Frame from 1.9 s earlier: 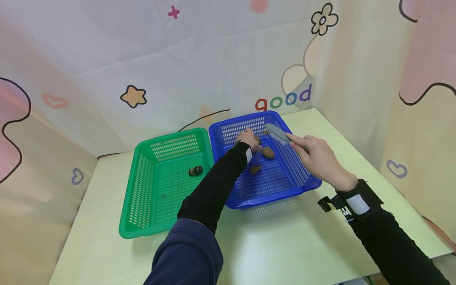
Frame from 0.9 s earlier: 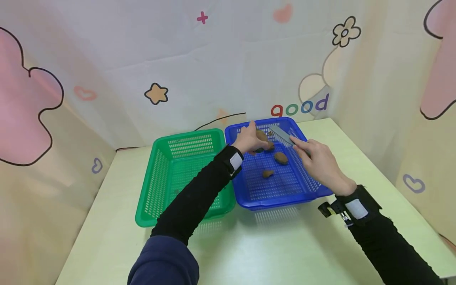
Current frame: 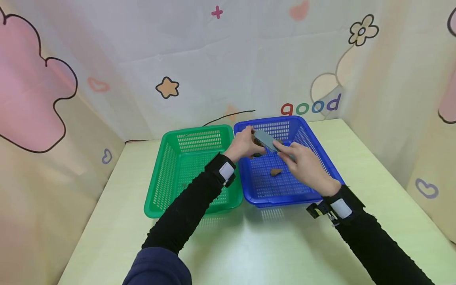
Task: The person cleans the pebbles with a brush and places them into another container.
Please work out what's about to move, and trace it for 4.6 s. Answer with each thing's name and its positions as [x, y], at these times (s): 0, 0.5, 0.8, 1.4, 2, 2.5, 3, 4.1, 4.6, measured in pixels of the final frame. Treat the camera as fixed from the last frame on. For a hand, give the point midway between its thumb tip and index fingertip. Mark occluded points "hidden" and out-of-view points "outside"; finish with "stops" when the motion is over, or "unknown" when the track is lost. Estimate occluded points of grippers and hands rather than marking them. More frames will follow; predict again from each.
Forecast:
large dark mottled pebble: [256, 141] [252, 143] [251, 144] [253, 144] [248, 144] [249, 143] [253, 145] stops

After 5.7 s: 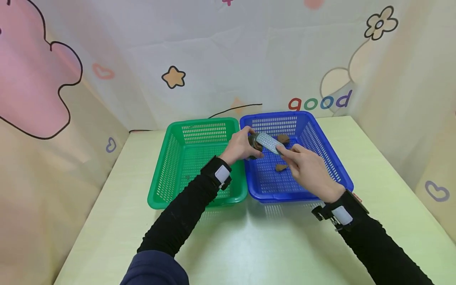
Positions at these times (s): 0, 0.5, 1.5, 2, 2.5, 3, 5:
gray-blue scrub brush: [273, 145] [289, 143] [284, 143] [280, 143] stops
large dark mottled pebble: [254, 142] [253, 135] [245, 127] [235, 128] [222, 130] [208, 133] hidden
small lump of brown mud: hidden [273, 140] [268, 140] [263, 141] stops
left hand: [260, 144] [259, 137] [252, 129] [242, 128] [228, 130] [216, 133] unknown
right hand: [280, 152] [294, 150] [289, 148] [284, 148] stops

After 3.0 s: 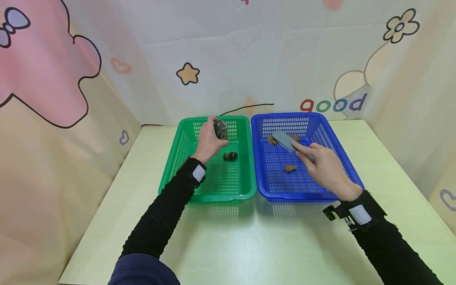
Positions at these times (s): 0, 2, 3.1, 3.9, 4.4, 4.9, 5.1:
large dark mottled pebble: [220, 130] hidden [216, 156] stops

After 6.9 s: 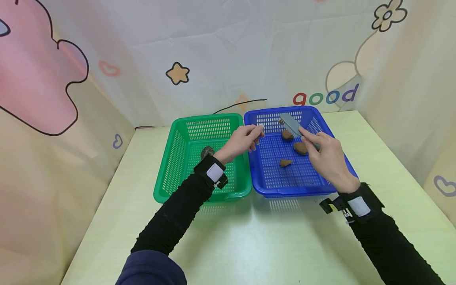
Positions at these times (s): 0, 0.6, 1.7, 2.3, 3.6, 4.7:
gray-blue scrub brush: [295, 127] [295, 128] [300, 129] [311, 129] [324, 128] [326, 131]
small lump of brown mud: hidden [255, 130] [266, 135] hidden [290, 166] [290, 166]
left hand: [265, 136] [264, 133] [273, 140] [289, 160] [305, 149] [301, 146]
right hand: [299, 134] [299, 135] [305, 136] [316, 138] [330, 138] [333, 140]

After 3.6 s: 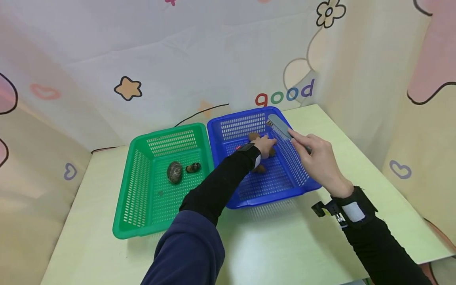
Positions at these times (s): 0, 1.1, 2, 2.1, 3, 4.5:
gray-blue scrub brush: [283, 128] [286, 130] [273, 130] [270, 131] [246, 138] [242, 141]
oval mud-coated pebble: [271, 151] [269, 144] [247, 130] [244, 130] [227, 139] [218, 139]
left hand: [272, 148] [268, 146] [249, 135] [246, 135] [235, 142] [230, 139]
right hand: [290, 138] [293, 139] [279, 138] [277, 138] [254, 145] [248, 148]

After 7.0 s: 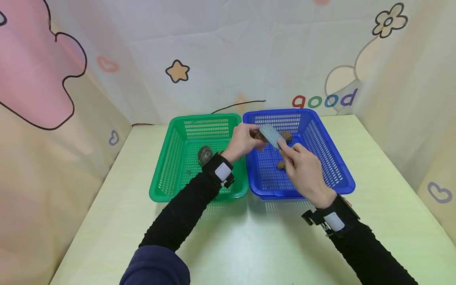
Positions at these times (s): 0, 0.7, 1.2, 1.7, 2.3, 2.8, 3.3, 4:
left hand: [267, 138] [262, 137] [261, 134] [259, 135] [259, 136] [261, 130] [262, 132] [261, 135]

